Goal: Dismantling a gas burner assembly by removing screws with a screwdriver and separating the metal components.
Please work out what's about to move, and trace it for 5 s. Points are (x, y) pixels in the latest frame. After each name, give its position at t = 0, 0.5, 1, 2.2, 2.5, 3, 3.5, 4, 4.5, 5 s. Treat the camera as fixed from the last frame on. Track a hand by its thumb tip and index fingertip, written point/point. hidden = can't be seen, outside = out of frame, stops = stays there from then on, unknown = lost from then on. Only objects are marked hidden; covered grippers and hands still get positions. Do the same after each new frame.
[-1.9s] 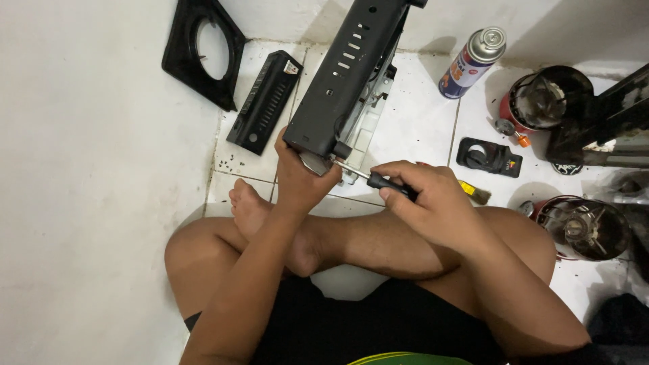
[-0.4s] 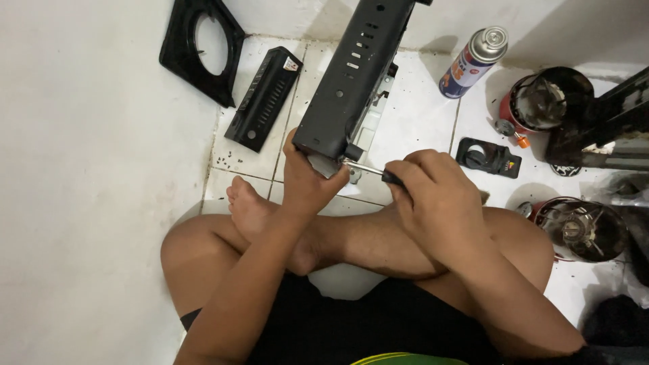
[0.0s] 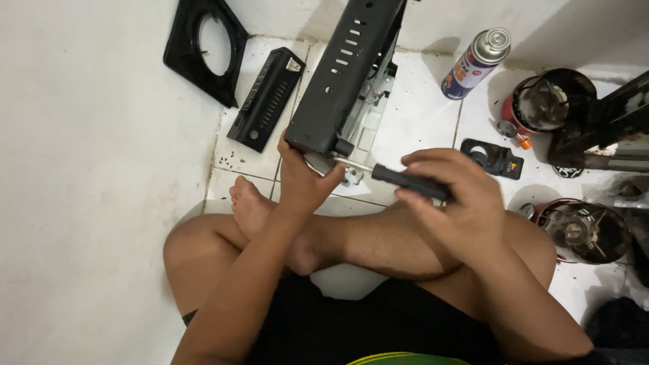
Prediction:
black metal gas stove body: (347, 79) (355, 74) (358, 78) stops
black-handled screwdriver: (393, 177) (404, 172) (404, 181) (407, 183) (406, 185) (402, 181) (398, 162) stops
left hand: (343, 167)/(293, 130) (355, 167)/(292, 109) (348, 166)/(303, 111) (352, 167)/(305, 111) (355, 168)/(308, 112) (359, 166)/(307, 112) (359, 169)/(310, 112) stops
right hand: (397, 194)/(409, 170) (423, 180)/(427, 162) (436, 192)/(426, 171) (416, 198)/(430, 181) (411, 197)/(420, 186) (406, 197)/(405, 174) (359, 167)/(378, 157) (357, 170)/(383, 151) stops

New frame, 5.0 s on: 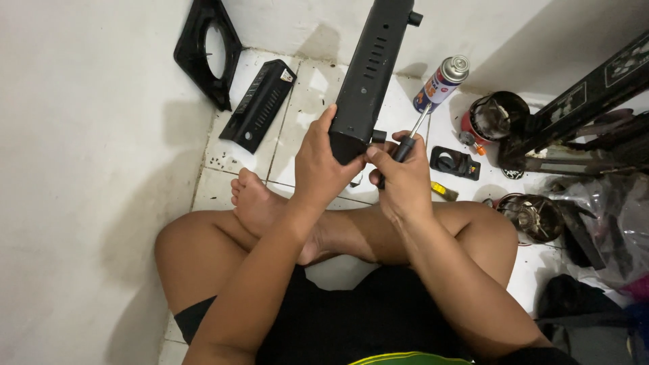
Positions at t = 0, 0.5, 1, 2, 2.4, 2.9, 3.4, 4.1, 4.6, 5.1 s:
black metal gas stove body: (370, 77) (370, 77) (370, 76) (371, 79) (373, 81) (367, 89) (367, 89) (367, 89) (367, 89) (366, 98)
black-handled screwdriver: (406, 146) (407, 146) (406, 145) (408, 147) (415, 157) (418, 190) (366, 221) (421, 164) stops
left hand: (366, 156)/(331, 104) (369, 155)/(332, 103) (368, 157)/(334, 104) (370, 155)/(335, 103) (371, 158)/(335, 105) (356, 196)/(343, 167) (334, 238)/(334, 234) (221, 163)/(220, 162) (314, 104)/(299, 92) (388, 73)/(377, 8)
right hand: (370, 150)/(393, 137) (373, 149)/(396, 137) (375, 146)/(395, 135) (374, 150)/(400, 136) (382, 158)/(409, 143) (388, 198)/(406, 182) (353, 234)/(352, 217) (414, 168)/(417, 159) (410, 171)/(409, 162) (417, 173)/(414, 162)

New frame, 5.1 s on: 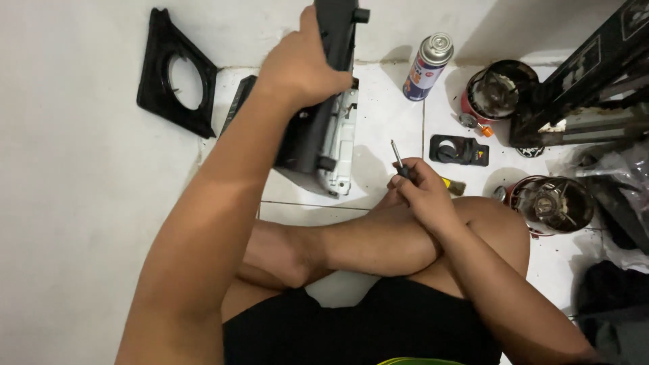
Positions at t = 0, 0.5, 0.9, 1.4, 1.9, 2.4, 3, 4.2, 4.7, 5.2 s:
black metal gas stove body: (324, 109) (288, 116) (287, 119) (287, 123) (294, 135) (292, 130) (293, 135) (285, 140) (288, 134) (259, 126)
black-handled screwdriver: (403, 170) (399, 173) (397, 174) (396, 173) (387, 172) (395, 131) (379, 144) (383, 136) (388, 136) (381, 149)
left hand: (339, 80)/(310, 8) (269, 94)/(271, 23) (281, 102)/(285, 29) (278, 116)/(302, 40) (299, 126)/(305, 56) (340, 75)/(331, 73) (347, 66)/(345, 66) (286, 132)/(297, 54) (295, 125)/(297, 59) (348, 136)/(351, 116)
right hand: (397, 181)/(394, 168) (394, 184)/(390, 170) (392, 185)/(388, 171) (391, 185)/(387, 169) (390, 192)/(390, 163) (398, 143)/(395, 130) (385, 151)/(378, 145) (385, 151)/(385, 127) (375, 148)/(381, 130) (382, 163)/(383, 141)

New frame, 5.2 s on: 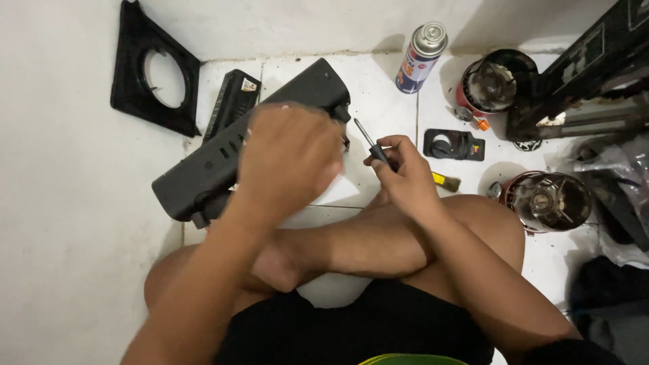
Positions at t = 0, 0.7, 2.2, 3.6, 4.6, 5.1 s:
black-handled screwdriver: (377, 152) (372, 152) (370, 155) (368, 158) (366, 153) (366, 160)
left hand: (338, 149)/(340, 129) (326, 135)/(321, 128) (328, 133)/(324, 143) (340, 129)/(327, 124) (338, 135)/(328, 122) (340, 132)/(332, 126)
right hand: (379, 167)/(379, 144) (375, 163)/(371, 146) (358, 168)/(368, 136) (372, 169)/(363, 152) (366, 160)/(364, 148) (367, 150)/(356, 159)

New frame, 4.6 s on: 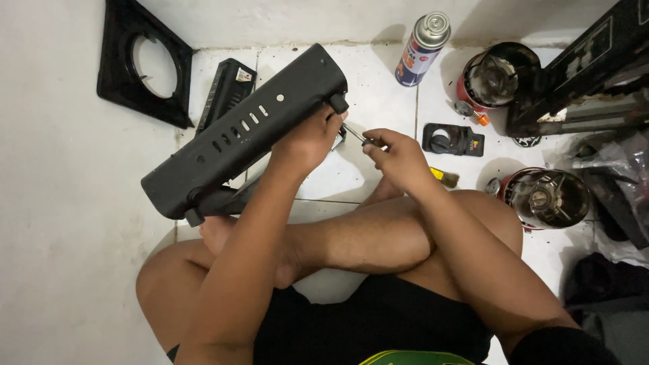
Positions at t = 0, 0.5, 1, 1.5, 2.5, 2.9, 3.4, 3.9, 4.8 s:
left hand: (342, 123)/(331, 109) (344, 120)/(334, 114) (345, 115)/(336, 113) (338, 121)/(330, 119) (343, 115)/(333, 113) (348, 112)/(338, 114) (344, 113)/(335, 119) (342, 115)/(339, 117) (329, 128)/(334, 117)
right hand: (369, 150)/(366, 138) (371, 139)/(359, 148) (358, 155)/(366, 139) (360, 150)/(358, 141) (360, 154)/(355, 133) (358, 154)/(354, 130) (359, 148)/(350, 128) (353, 151)/(349, 126) (350, 152)/(347, 123)

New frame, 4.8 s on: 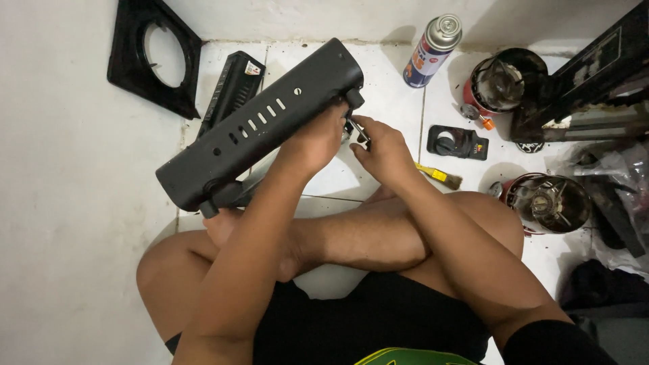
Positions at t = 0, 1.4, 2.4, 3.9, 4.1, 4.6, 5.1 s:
black metal gas stove body: (261, 126) (260, 130) (264, 132) (270, 134) stops
black-handled screwdriver: (365, 140) (375, 120) (388, 142) (371, 128) (375, 129) (379, 149) (384, 147)
left hand: (338, 123)/(343, 112) (348, 120)/(349, 101) (347, 121)/(344, 106) (350, 114)/(337, 122) (348, 117)/(338, 120) (344, 133)/(340, 124) (327, 147)/(334, 127)
right hand: (357, 147)/(356, 119) (356, 119)/(360, 117) (379, 124)/(381, 116) (361, 132)/(362, 133) (365, 133)/(365, 134) (369, 129)/(372, 131) (376, 125)/(379, 122)

